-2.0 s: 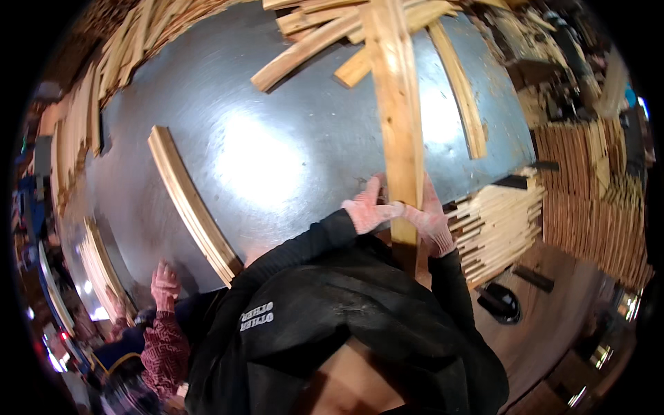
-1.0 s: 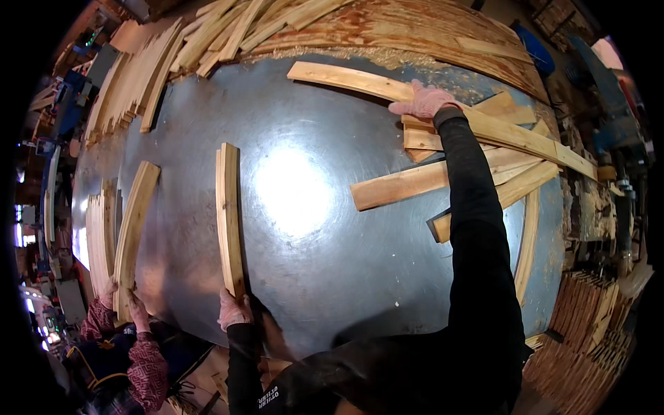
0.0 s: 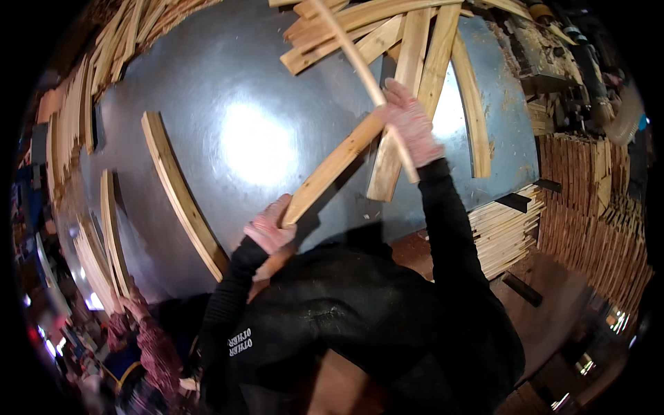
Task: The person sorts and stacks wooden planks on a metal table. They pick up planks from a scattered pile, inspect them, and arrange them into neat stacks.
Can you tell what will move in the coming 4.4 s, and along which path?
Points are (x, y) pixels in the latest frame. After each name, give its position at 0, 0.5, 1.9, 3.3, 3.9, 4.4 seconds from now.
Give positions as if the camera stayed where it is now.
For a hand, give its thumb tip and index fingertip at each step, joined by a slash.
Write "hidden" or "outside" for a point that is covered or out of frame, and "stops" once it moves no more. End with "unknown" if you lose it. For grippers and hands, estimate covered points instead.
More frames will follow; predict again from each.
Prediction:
pale wooden plank: (337, 164) (270, 142) (187, 192) (127, 208) stops
pale wooden plank: (363, 73) (292, 136) (199, 192) (133, 203) stops
reddish wooden plank: (399, 109) (399, 109) (399, 109) (324, 77) (252, 152) (230, 136)
yellowish wooden plank: (441, 57) (441, 57) (259, 155) (174, 185) (177, 191) (177, 191)
pale wooden plank: hidden hidden hidden (326, 14) (327, 10) (299, 104)
left hand: (291, 224)/(285, 196) (286, 151)/(293, 145) (213, 222)/(177, 224) (215, 237)/(198, 243) (272, 186)/(273, 186) (249, 182)/(239, 180)
right hand: (374, 113)/(384, 85) (310, 165)/(320, 136) (296, 203)/(287, 168) (352, 95)/(351, 88) (322, 20)/(313, 4) (254, 60)/(257, 64)

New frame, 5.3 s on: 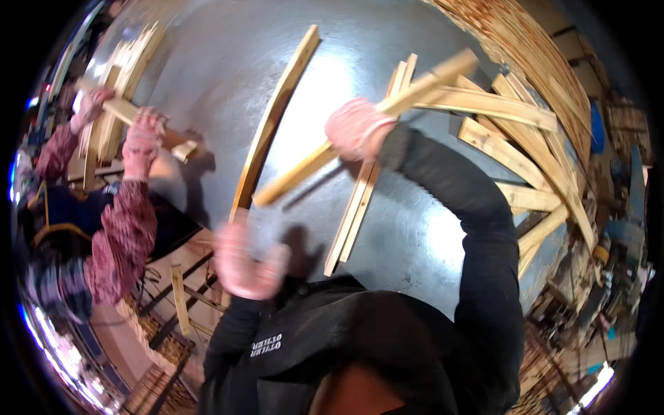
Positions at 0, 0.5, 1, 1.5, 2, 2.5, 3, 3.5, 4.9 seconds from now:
reddish wooden plank: (361, 171) (361, 171) (361, 171) (293, 152) (268, 173) (268, 157) (228, 148) stops
yellowish wooden plank: (272, 119) (281, 103) hidden hidden hidden hidden hidden hidden hidden
pale wooden plank: (363, 130) (297, 108) (213, 94) hidden hidden hidden hidden hidden hidden
pale wooden plank: (376, 166) (376, 166) (376, 166) (297, 119) (272, 133) (275, 146) (239, 139) stops
pale wooden plank: (482, 104) (458, 81) (378, 80) (369, 133) (324, 143) (283, 148) (252, 146) stops
knotty wooden plank: hidden (329, 124) (329, 124) (329, 124) (329, 124) (302, 157) (260, 149) stops
plank with a large dark knot: hidden hidden (477, 178) (477, 178) (477, 178) (477, 178) (450, 189) (447, 195) (271, 150)
left hand: (289, 243)/(251, 212) (268, 207)/(232, 171) (268, 209)/(229, 187) (334, 134)/(276, 119) (279, 159)/(264, 145) (292, 151)/(247, 130) (315, 179)/(308, 153) (382, 221)/(385, 209) (300, 186)/(287, 162)
right hand: (343, 144)/(347, 139) (416, 96)/(416, 51) (411, 115)/(419, 85) (374, 199)/(404, 167) (314, 169)/(323, 165) (301, 202)/(316, 172) (418, 186)/(454, 187) (512, 164)/(522, 134) (453, 185)/(459, 171)

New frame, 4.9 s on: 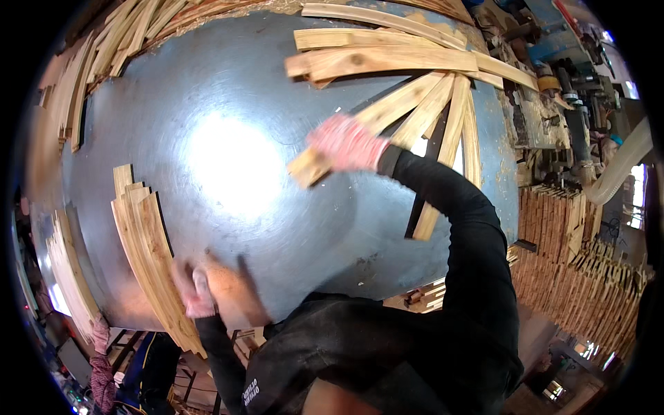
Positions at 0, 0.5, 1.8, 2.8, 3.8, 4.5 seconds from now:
pale wooden plank: (368, 124) (332, 217) (166, 249) hidden hidden hidden
knotty brown plank: (384, 60) (305, 100) (191, 210) (153, 131) (130, 22) (130, 22)
brown wooden plank: (368, 68) (287, 115) (248, 176) (189, 217) (200, 215) (209, 210)
reddish wooden plank: hidden hidden hidden (252, 98) (280, 76) (236, 162)
left hand: (200, 274)/(183, 260) (270, 334)/(284, 312) (202, 279)/(231, 257) (223, 282)/(194, 277) (240, 266)/(214, 255) (241, 243)/(218, 236)
right hand: (325, 162)/(320, 145) (356, 96)/(332, 58) (268, 213)/(276, 212) (116, 172)/(124, 148) (281, 100)/(277, 66) (235, 193)/(259, 150)

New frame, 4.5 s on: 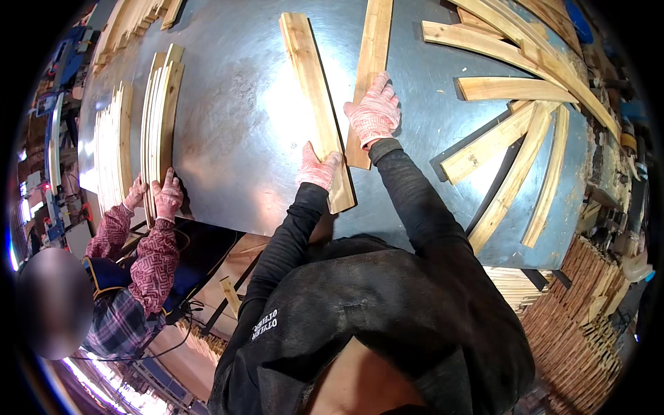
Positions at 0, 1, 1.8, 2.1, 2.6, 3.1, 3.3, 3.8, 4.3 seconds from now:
brown wooden plank: (316, 109) (259, 121) (265, 121) (265, 121) (265, 121) hidden hidden hidden hidden
reddish wooden plank: (370, 73) (274, 129) (280, 123) (280, 123) (280, 123) hidden hidden hidden hidden
tan wooden plank: (498, 49) (476, 164) (203, 106) (241, 78) (193, 99) hidden hidden hidden hidden
yellowish wooden plank: (550, 176) (550, 176) (550, 176) (550, 176) (550, 176) (513, 171) (507, 166) (488, 112) (327, 132)
pale knotty plank: (514, 176) (514, 176) (514, 176) (514, 176) (514, 176) (526, 143) (527, 156) (495, 116) (318, 129)
reddish wooden plank: hidden hidden (502, 18) (504, 26) (425, 162) (403, 143) stops
left hand: (334, 152)/(310, 139) (268, 181)/(241, 165) (212, 170)/(201, 172) (242, 129)/(215, 114) (440, 172)/(436, 121) (462, 183)/(473, 145) (462, 202)/(471, 164) (440, 230)/(444, 191) (285, 175)/(269, 159)
right hand: (351, 102)/(390, 74) (477, 210)/(499, 188) (522, 63)/(529, 26) (526, 70)/(524, 39) (534, 143)/(558, 146) (508, 168)/(517, 177) (508, 163)/(507, 167) (473, 146)/(490, 130) (356, 108)/(340, 86)

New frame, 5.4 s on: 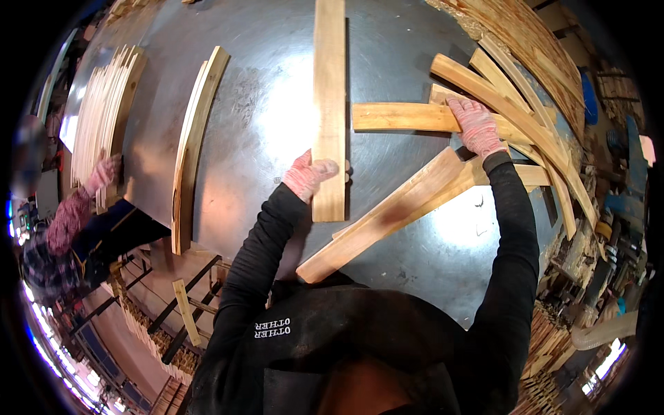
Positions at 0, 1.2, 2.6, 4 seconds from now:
yellowish wooden plank: (436, 197) (436, 197) (436, 197) (393, 179)
wide pale plank: (330, 104) (243, 100) (346, 120) (254, 134)
golden wooden plank: (436, 118) (386, 84) (358, 169) (248, 152)
left hand: (336, 165)/(341, 150) (227, 195)/(237, 170) (319, 143)/(331, 140) (257, 159)/(238, 130)
right hand: (459, 130)/(451, 97) (381, 97)/(405, 68) (362, 133)/(351, 135) (377, 207)/(410, 181)

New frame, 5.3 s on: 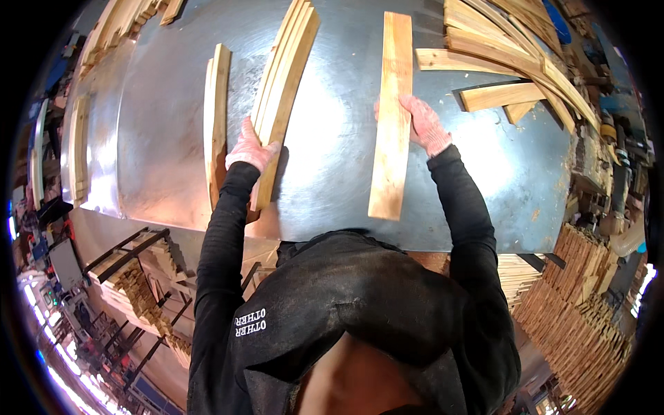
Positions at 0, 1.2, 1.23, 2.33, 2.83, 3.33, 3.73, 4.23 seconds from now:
yellowish wooden plank: (218, 124) (218, 124) (218, 124) (144, 152) (130, 160) stops
pale knotty plank: (210, 127) (210, 127) (210, 127) (139, 154) (125, 161) stops
reddish wooden plank: (392, 114) (297, 102) (298, 101) (221, 114) (189, 110) (188, 100) stops
yellowish wooden plank: (287, 104) (291, 100) (292, 99) (216, 112) (181, 112) stops
wide pale plank: (268, 93) (277, 102) (277, 102) (204, 113) (169, 109) (163, 119) stops
golden wooden plank: (277, 99) (285, 101) (286, 100) (214, 111) (176, 110) (170, 115) stops
pair of wooden planks: (498, 57) (498, 57) (498, 57) (498, 57) (498, 57) (389, 87) (413, 86) (343, 102)
knotty yellow plank: hidden hidden hidden (407, 41) (407, 41) (407, 41) (382, 61) (329, 100)
left hand: (275, 146)/(243, 118) (275, 138)/(272, 148) (277, 137)/(272, 144) (156, 174)/(151, 178) (190, 154)/(162, 140) (347, 61)/(330, 22) (361, 105)/(362, 105) (347, 134)/(333, 130)
right hand: (403, 99)/(387, 99) (295, 136)/(313, 110) (296, 137)/(313, 111) (198, 133)/(223, 86) (207, 123)/(218, 94) (365, 94)/(385, 98) (382, 121)/(401, 111) (329, 104)/(352, 87)

